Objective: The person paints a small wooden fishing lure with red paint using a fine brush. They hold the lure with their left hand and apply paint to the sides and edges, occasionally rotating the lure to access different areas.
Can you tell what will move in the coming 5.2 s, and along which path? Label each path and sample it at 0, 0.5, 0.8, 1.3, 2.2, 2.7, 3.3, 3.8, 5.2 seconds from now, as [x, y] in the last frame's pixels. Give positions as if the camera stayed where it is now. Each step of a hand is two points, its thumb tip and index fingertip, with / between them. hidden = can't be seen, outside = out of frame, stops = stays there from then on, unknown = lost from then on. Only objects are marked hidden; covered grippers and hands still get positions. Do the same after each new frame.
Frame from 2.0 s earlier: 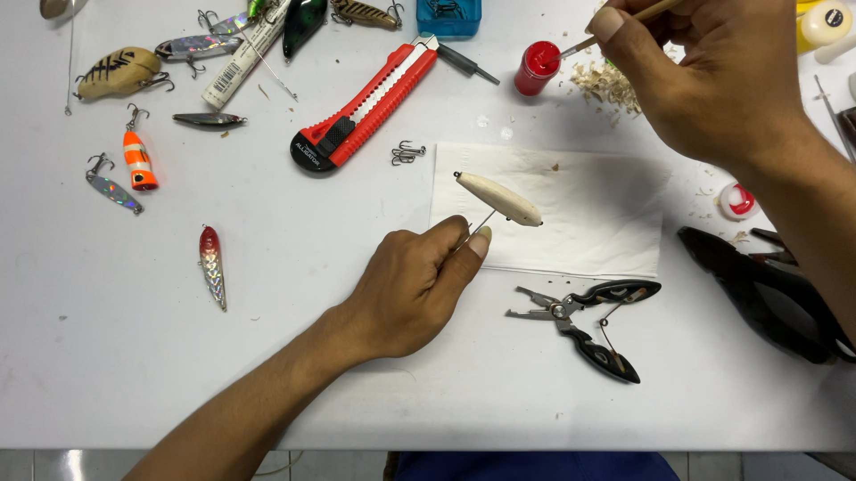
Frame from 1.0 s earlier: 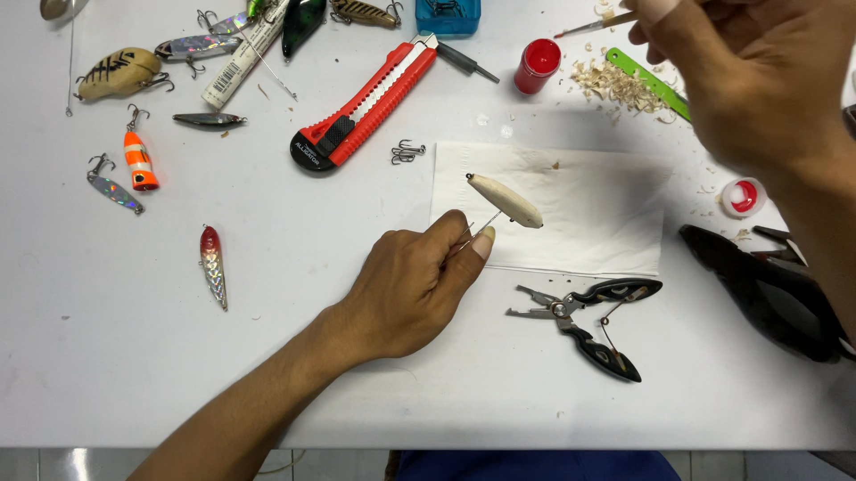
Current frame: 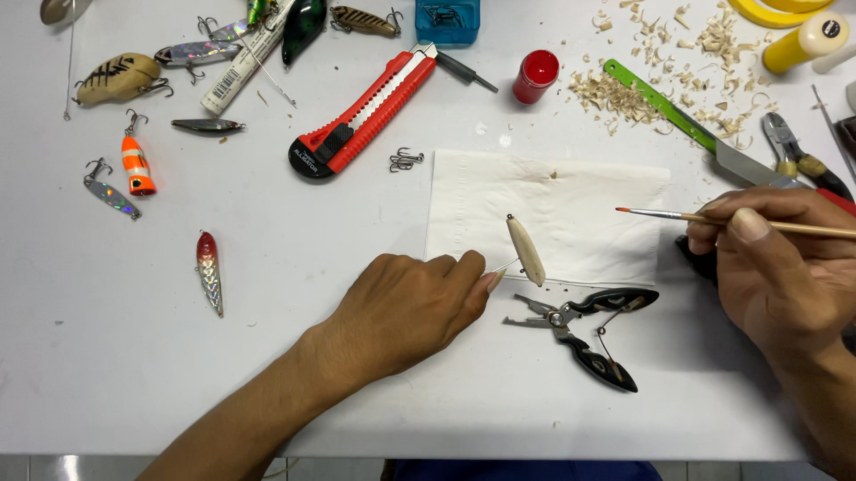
small wooden fishing lure on a wire: [526, 250] [535, 244] [547, 260] [554, 270] [540, 247] [541, 245] [544, 235] stops
fine paintbrush with wooden handle: [762, 224] [757, 250] [772, 245] [768, 243] [715, 318] [708, 332] [702, 330] stops
left hand: [487, 287]/[456, 283] [496, 274]/[461, 280] [509, 276]/[469, 277] [509, 272]/[484, 272] [506, 274]/[469, 282] [512, 270]/[473, 284] [471, 262]/[484, 258] stops
right hand: [743, 220]/[725, 211] [728, 250]/[720, 237] [755, 249]/[743, 233] [754, 251]/[742, 232] [675, 306]/[658, 289] [658, 311]/[642, 299] [636, 299]/[625, 286] [626, 297]/[615, 284] [625, 291]/[614, 281]

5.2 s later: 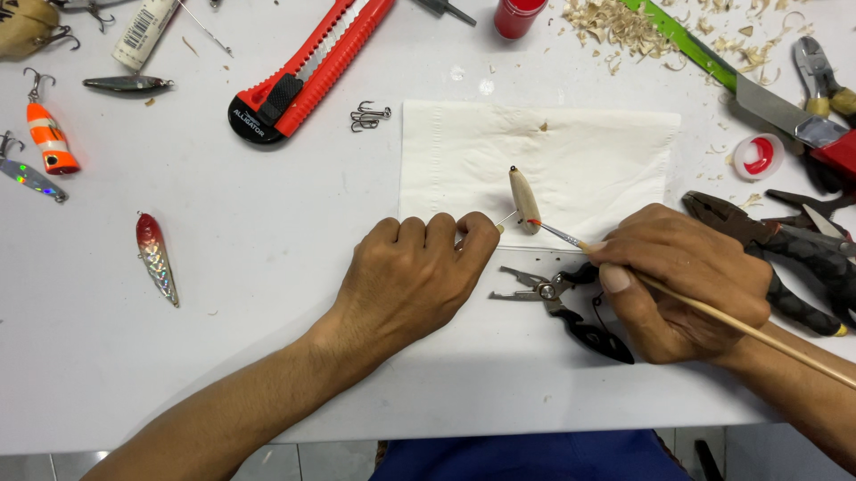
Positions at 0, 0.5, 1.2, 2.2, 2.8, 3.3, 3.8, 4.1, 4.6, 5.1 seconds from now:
fine paintbrush with wooden handle: [695, 303] [697, 300] [698, 301] [699, 301] [697, 302] [698, 293] [699, 293] [713, 269] outside outside
right hand: [614, 261]/[602, 249] [618, 262]/[607, 246] [613, 260]/[604, 248] [613, 258]/[603, 246] [614, 261]/[602, 249] [618, 255]/[607, 243] [617, 255]/[608, 243] [654, 238]/[634, 230] outside outside

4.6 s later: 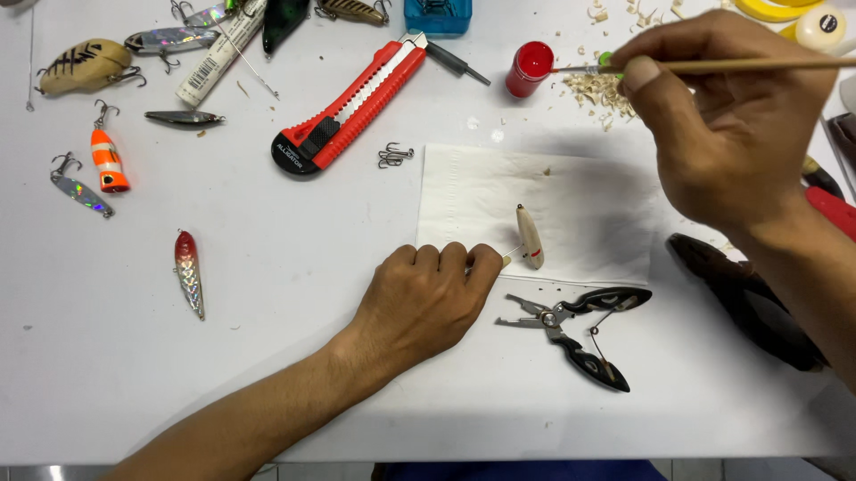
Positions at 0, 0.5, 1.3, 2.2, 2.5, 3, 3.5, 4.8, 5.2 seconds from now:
fine paintbrush with wooden handle: [702, 65] [661, 25] [730, 202] [697, 273] [732, 279] [741, 287] [705, 287] [690, 281] [689, 281]
right hand: [641, 59]/[624, 57] [605, 39]/[575, 45] [697, 193]/[672, 172] [643, 260]/[622, 247] [649, 259]/[624, 246] [644, 260]/[624, 250] [626, 256]/[609, 246] stops

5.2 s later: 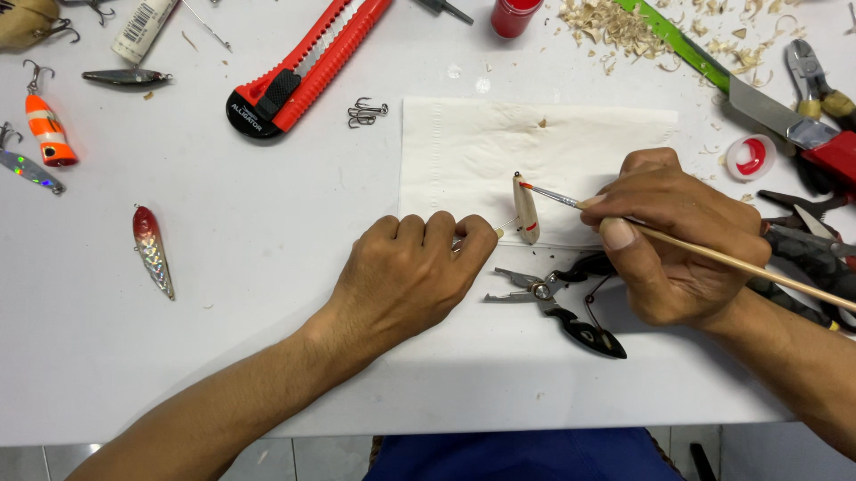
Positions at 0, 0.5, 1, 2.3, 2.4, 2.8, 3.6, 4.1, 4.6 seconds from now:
right hand: [613, 218]/[595, 208] [614, 217]/[596, 210] [613, 220]/[596, 210] [619, 226]/[602, 219] [616, 226]/[598, 216] [619, 230]/[601, 219] [615, 229]/[597, 222] [612, 232]/[594, 227] [611, 237]/[594, 235]

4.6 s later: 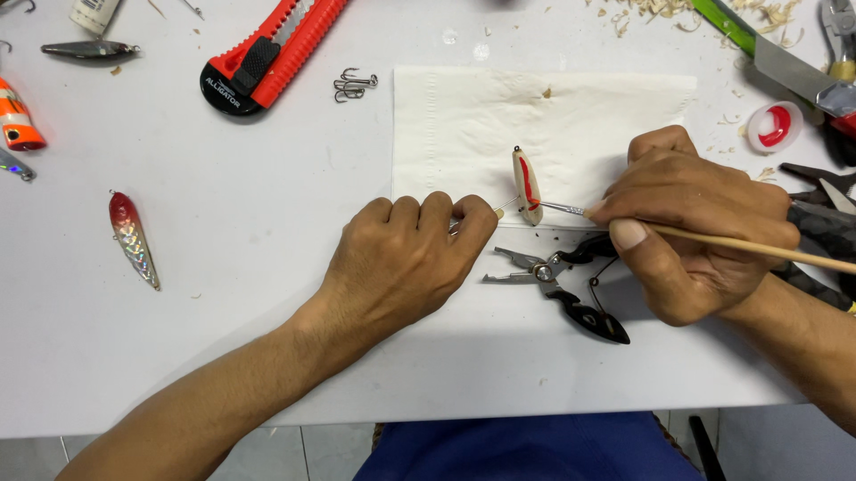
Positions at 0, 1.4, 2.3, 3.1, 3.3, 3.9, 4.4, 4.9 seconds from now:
small wooden fishing lure on a wire: [527, 187] [529, 186] [528, 187] [527, 185] [527, 185] [521, 180] [495, 140] [489, 143]
fine paintbrush with wooden handle: [695, 237] [693, 235] [691, 237] [690, 239] [690, 238] [754, 200] [844, 33] outside
left hand: [435, 213]/[454, 215] [435, 211]/[454, 213] [434, 210]/[452, 215] [435, 210]/[451, 215] [438, 210]/[454, 215] [431, 207]/[447, 207] [427, 167]/[413, 188] [394, 176]/[414, 182]
right hand: [619, 216]/[600, 214] [626, 218]/[609, 213] [622, 216]/[605, 214] [620, 221]/[601, 218] [621, 219]/[601, 217] [678, 181]/[670, 164] [707, 5]/[678, 11] outside

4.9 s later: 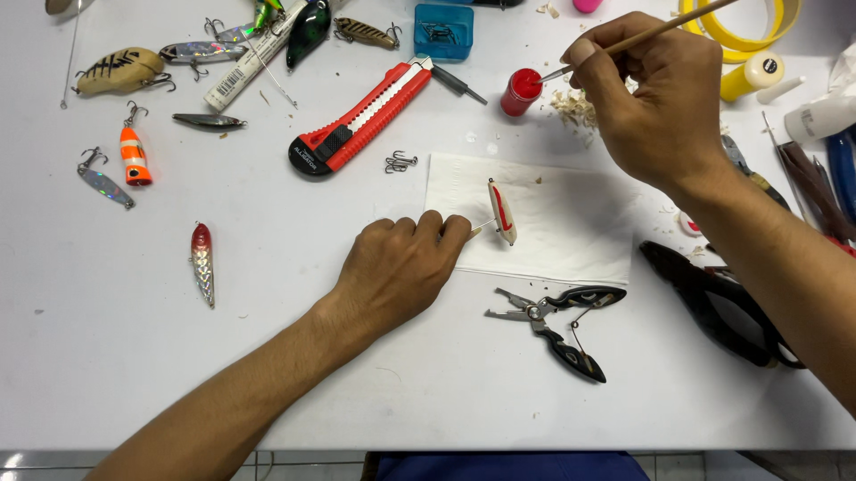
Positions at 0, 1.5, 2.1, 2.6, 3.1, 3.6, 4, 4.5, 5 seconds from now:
small wooden fishing lure on a wire: [502, 212] [521, 237] stops
fine paintbrush with wooden handle: [649, 33] [692, 285] [663, 301] [659, 300] stops
left hand: [426, 231]/[441, 237] [436, 243]/[460, 245] [446, 239]/[464, 246] stops
right hand: [578, 46]/[571, 58] [628, 254]/[612, 249] [595, 266]/[587, 256] [592, 260]/[582, 253] stops

